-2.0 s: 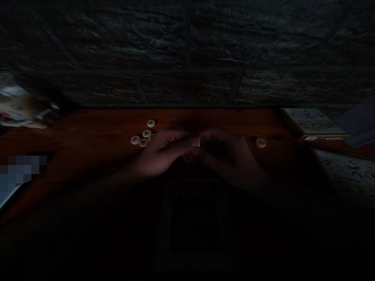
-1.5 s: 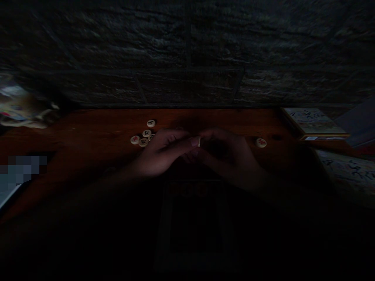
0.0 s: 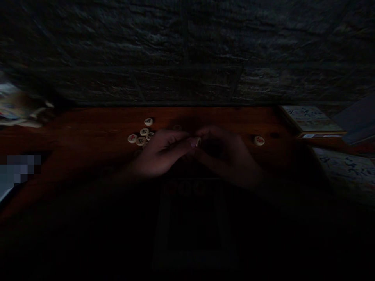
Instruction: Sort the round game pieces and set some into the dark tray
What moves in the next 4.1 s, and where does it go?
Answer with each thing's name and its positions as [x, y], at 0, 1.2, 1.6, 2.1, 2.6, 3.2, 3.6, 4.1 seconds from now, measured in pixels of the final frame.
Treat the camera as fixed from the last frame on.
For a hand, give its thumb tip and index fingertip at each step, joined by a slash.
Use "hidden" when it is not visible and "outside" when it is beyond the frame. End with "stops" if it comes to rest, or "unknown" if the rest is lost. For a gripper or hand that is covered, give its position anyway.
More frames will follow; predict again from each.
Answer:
round wooden chess piece: [197, 142] [199, 144] hidden hidden hidden hidden [214, 189] [214, 189]
round wooden chess piece with black character: hidden hidden hidden hidden hidden [229, 143] [229, 143] [219, 141]
left hand: [199, 141]/[194, 156] [198, 143]/[192, 158] [200, 147]/[191, 161] [200, 148]/[190, 162] [196, 146]/[193, 159] [181, 137]/[191, 151] [182, 139]/[190, 153] [184, 142]/[190, 153]
right hand: [191, 150]/[194, 143] [193, 153]/[196, 146] [195, 153]/[194, 149] [196, 153]/[194, 149] [198, 151]/[194, 148] [234, 201]/[230, 188] [227, 185]/[228, 179] [208, 147]/[205, 141]

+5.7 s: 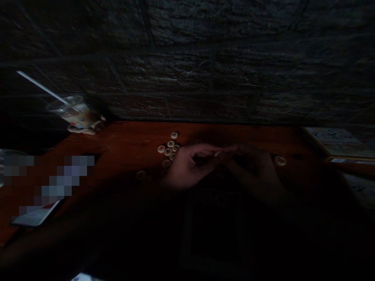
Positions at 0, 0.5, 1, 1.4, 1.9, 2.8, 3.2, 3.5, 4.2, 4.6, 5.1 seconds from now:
left hand: [224, 161]/[227, 153] [221, 159]/[222, 155] [222, 164]/[224, 150] [222, 164]/[229, 153] [221, 155]/[221, 150] [222, 158]/[220, 148] [222, 154]/[222, 149] [223, 158]/[223, 149] [222, 154]/[221, 145] [222, 153]/[220, 148] [223, 155]/[221, 148]
right hand: [219, 156]/[219, 157] [218, 157]/[217, 158] [217, 158]/[216, 155] [217, 158]/[219, 158] [218, 159]/[214, 155] [217, 159]/[213, 152] [219, 157]/[216, 155] [224, 150]/[217, 156] [216, 162]/[220, 147] stops

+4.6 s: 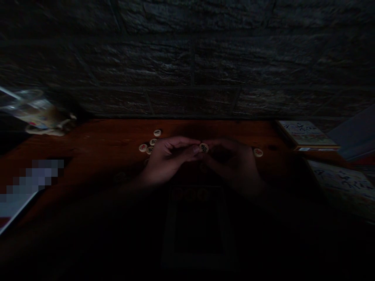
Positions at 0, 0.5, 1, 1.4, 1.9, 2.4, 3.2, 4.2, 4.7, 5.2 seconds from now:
left hand: [203, 148]/[201, 143] [204, 150]/[203, 143] [205, 150]/[204, 148] [205, 151]/[205, 151] [207, 151]/[205, 153] stops

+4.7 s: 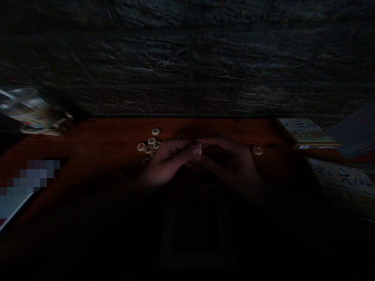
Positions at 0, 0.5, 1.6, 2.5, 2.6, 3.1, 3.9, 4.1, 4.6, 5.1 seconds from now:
left hand: [204, 147]/[205, 155] [205, 150]/[204, 154] [205, 151]/[204, 155] [204, 152]/[204, 157] [204, 153]/[203, 157] [202, 151]/[201, 158] [201, 154]/[198, 165] [201, 155]/[198, 165] [202, 158]/[197, 170] [203, 157]/[197, 171]
right hand: [197, 160]/[196, 143] [196, 161]/[196, 146] [196, 162]/[195, 144] [196, 161]/[194, 148] [196, 161]/[194, 149] [194, 162]/[194, 151] [196, 162]/[198, 155] [196, 162]/[199, 156] [197, 162]/[202, 159] [198, 161]/[203, 160]

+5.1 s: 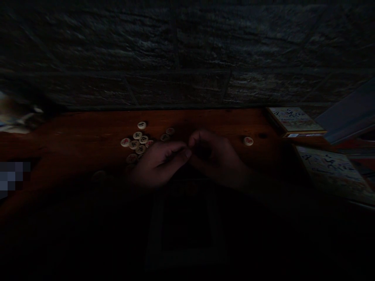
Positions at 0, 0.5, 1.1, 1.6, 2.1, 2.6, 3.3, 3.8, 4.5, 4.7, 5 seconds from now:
round wooden chess piece with black character: hidden hidden hidden [204, 165] [199, 157] [194, 151] [193, 144] [191, 139] stops
left hand: [191, 150]/[187, 164] [194, 151]/[198, 161] [202, 173]/[214, 165] [201, 173]/[212, 162] [199, 166]/[208, 155] [193, 149]/[200, 148] [193, 148]/[198, 144] [195, 144]/[193, 144] [192, 138]/[190, 145] [192, 139]/[190, 148] [189, 136]/[189, 148]
right hand: [187, 154]/[191, 153] [200, 132]/[195, 135] [223, 116]/[196, 124] [224, 115]/[194, 123] [222, 118]/[195, 126] [195, 148]/[195, 130] [190, 145]/[186, 134] [187, 138]/[188, 142] [192, 137]/[187, 135] [191, 141]/[186, 133] [188, 144]/[184, 135]

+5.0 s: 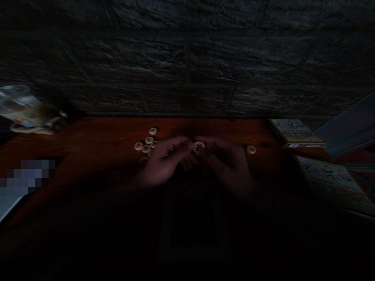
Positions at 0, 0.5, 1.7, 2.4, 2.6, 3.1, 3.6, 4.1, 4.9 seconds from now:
left hand: [199, 143]/[197, 153] [203, 150]/[201, 151] [204, 155]/[202, 150] [199, 148]/[199, 151] [199, 148]/[199, 151] [199, 149]/[198, 153] [197, 151]/[199, 155] [194, 153]/[199, 156] [190, 161]/[194, 161]
right hand: [198, 150]/[194, 142] [198, 149]/[202, 150] [203, 143]/[196, 146] [190, 160]/[192, 148] [191, 156]/[193, 149] [192, 153]/[192, 157] [192, 157]/[192, 159] [193, 158]/[194, 160] [196, 160]/[193, 163]

